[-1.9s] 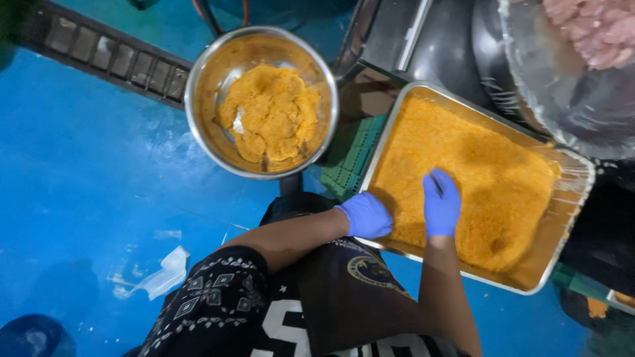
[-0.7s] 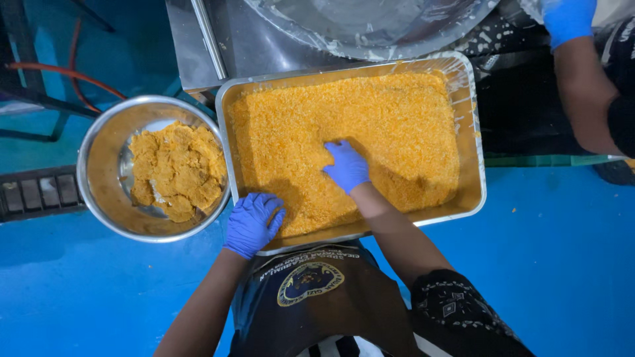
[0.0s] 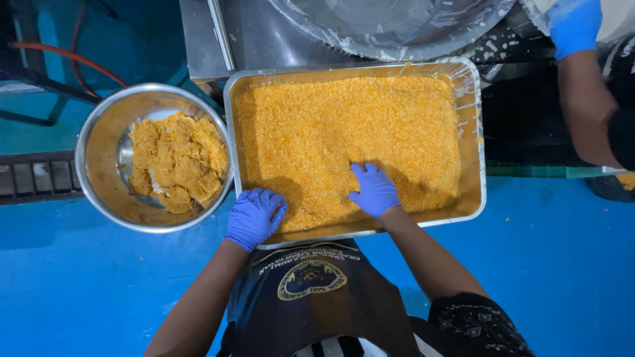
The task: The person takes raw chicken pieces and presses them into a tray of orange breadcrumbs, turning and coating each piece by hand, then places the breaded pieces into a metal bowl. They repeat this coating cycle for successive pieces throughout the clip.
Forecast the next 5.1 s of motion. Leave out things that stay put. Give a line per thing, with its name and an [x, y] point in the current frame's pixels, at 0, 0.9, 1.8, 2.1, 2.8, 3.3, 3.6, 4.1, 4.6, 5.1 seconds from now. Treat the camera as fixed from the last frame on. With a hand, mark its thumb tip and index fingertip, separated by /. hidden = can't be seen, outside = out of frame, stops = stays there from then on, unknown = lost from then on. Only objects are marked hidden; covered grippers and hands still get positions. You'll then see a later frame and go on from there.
breaded chicken piece: hidden hidden hidden hidden [343, 151] [314, 137] [314, 137] [314, 135] [319, 135] [322, 143]
right hand: [350, 197]/[354, 165] [305, 187]/[316, 145] [418, 177]/[406, 182] [446, 173]/[423, 171] [370, 156]/[359, 151] [343, 161]/[338, 146] [326, 143]/[339, 116] [286, 161]/[301, 120] [314, 159]/[321, 117] [332, 143]/[332, 132]

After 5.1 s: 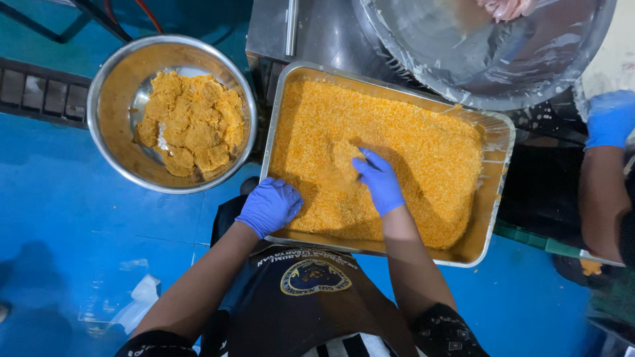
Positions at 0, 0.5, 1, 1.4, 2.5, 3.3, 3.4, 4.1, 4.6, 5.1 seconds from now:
breaded chicken piece: [346, 159] [348, 157] hidden hidden [323, 133] hidden hidden hidden hidden hidden
breaded chicken piece: hidden hidden hidden hidden hidden hidden hidden [430, 166] [361, 162] [345, 156]
right hand: [357, 163]/[359, 152] [364, 176]/[366, 163] [312, 178]/[335, 140] [319, 177]/[337, 131] [328, 133]/[331, 118] [398, 194]/[442, 180] [391, 190]/[444, 171] [424, 165]/[438, 156] [386, 165]/[390, 152] [362, 186]/[366, 176]

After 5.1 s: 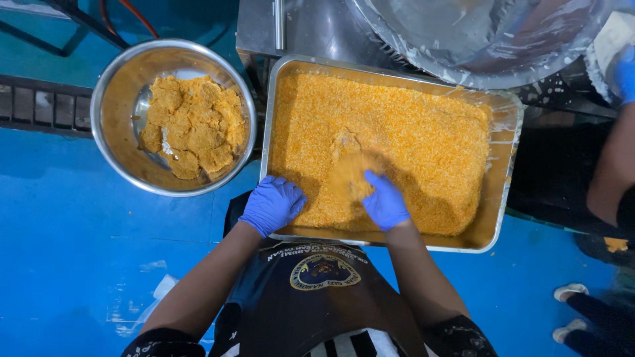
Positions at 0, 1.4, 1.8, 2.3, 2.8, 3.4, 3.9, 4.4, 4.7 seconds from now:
breaded chicken piece: [346, 148] hidden [354, 148] [347, 148] [351, 134] hidden hidden hidden [353, 122]
right hand: [365, 176]/[370, 166] [348, 177]/[350, 134] [348, 157]/[351, 140] [358, 151]/[358, 141] [370, 175]/[361, 170] [318, 147]/[345, 108] [322, 134]/[335, 99] [339, 133]/[358, 93] [339, 133]/[355, 113]

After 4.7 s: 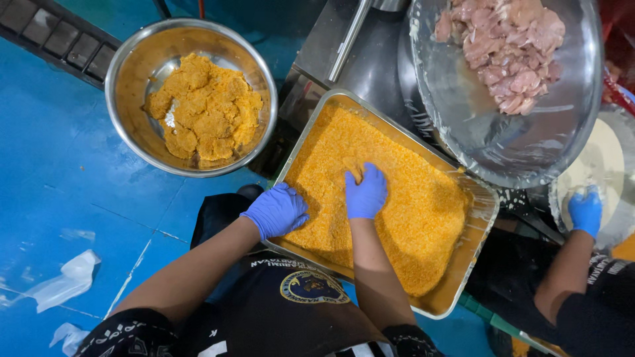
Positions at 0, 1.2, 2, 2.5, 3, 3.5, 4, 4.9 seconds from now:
breaded chicken piece: [357, 169] [354, 152] hidden hidden hidden hidden hidden hidden
left hand: [305, 220]/[295, 212] [301, 216]/[291, 211] [293, 221]/[285, 213] [281, 224]/[277, 218] [280, 224]/[277, 218] [286, 224]/[282, 220] stops
right hand: [345, 174]/[366, 163] [367, 149]/[361, 137] [329, 220]/[339, 204] [323, 249]/[346, 230] [402, 206]/[419, 205] [344, 196]/[349, 191] [354, 204]/[358, 192] [373, 191]/[403, 174]

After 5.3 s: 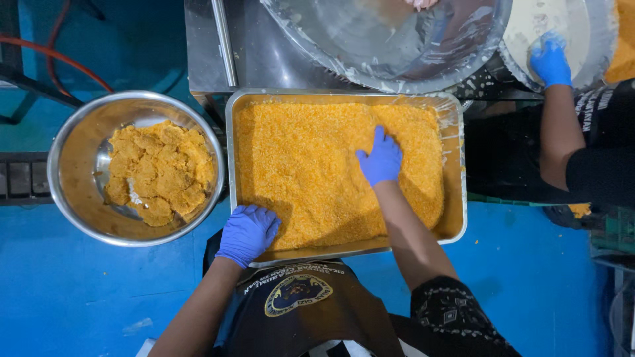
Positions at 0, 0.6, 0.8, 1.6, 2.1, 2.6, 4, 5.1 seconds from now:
breaded chicken piece: hidden hidden hidden hidden [338, 154] [273, 187] [273, 187] hidden
left hand: [277, 224]/[270, 222] [279, 222]/[270, 221] [279, 222]/[271, 221] [282, 223]/[272, 222] [281, 222]/[272, 220] [281, 224]/[273, 222] [282, 220]/[272, 220] [291, 230]/[268, 235]
right hand: [358, 154]/[380, 126] [344, 170]/[370, 132] [362, 150]/[379, 120] [368, 135]/[380, 115] [356, 150]/[355, 138] [321, 208]/[330, 181] [289, 179]/[299, 145] [271, 208]/[267, 173]

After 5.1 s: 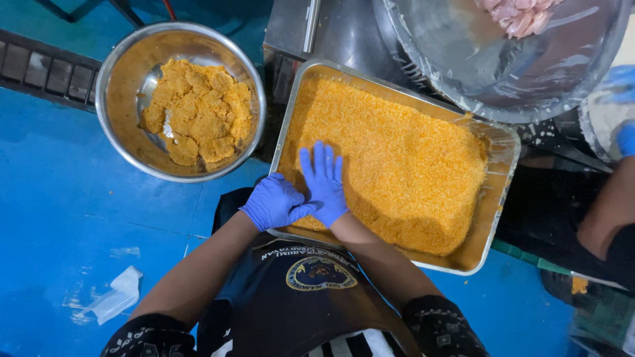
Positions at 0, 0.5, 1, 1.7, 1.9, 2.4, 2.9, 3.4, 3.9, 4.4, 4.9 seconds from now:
breaded chicken piece: hidden [314, 169] [336, 155] [336, 155] [336, 155] [352, 115] [347, 111] [347, 111] hidden hidden hidden
right hand: [298, 185]/[306, 150] [325, 176]/[325, 153] [378, 149]/[386, 137] [343, 179]/[375, 154] [349, 169]/[368, 141] [358, 137]/[368, 113] [357, 170]/[350, 165] [337, 124]/[371, 95] [309, 120]/[337, 85] [346, 127]/[372, 101] [340, 145]/[363, 107]

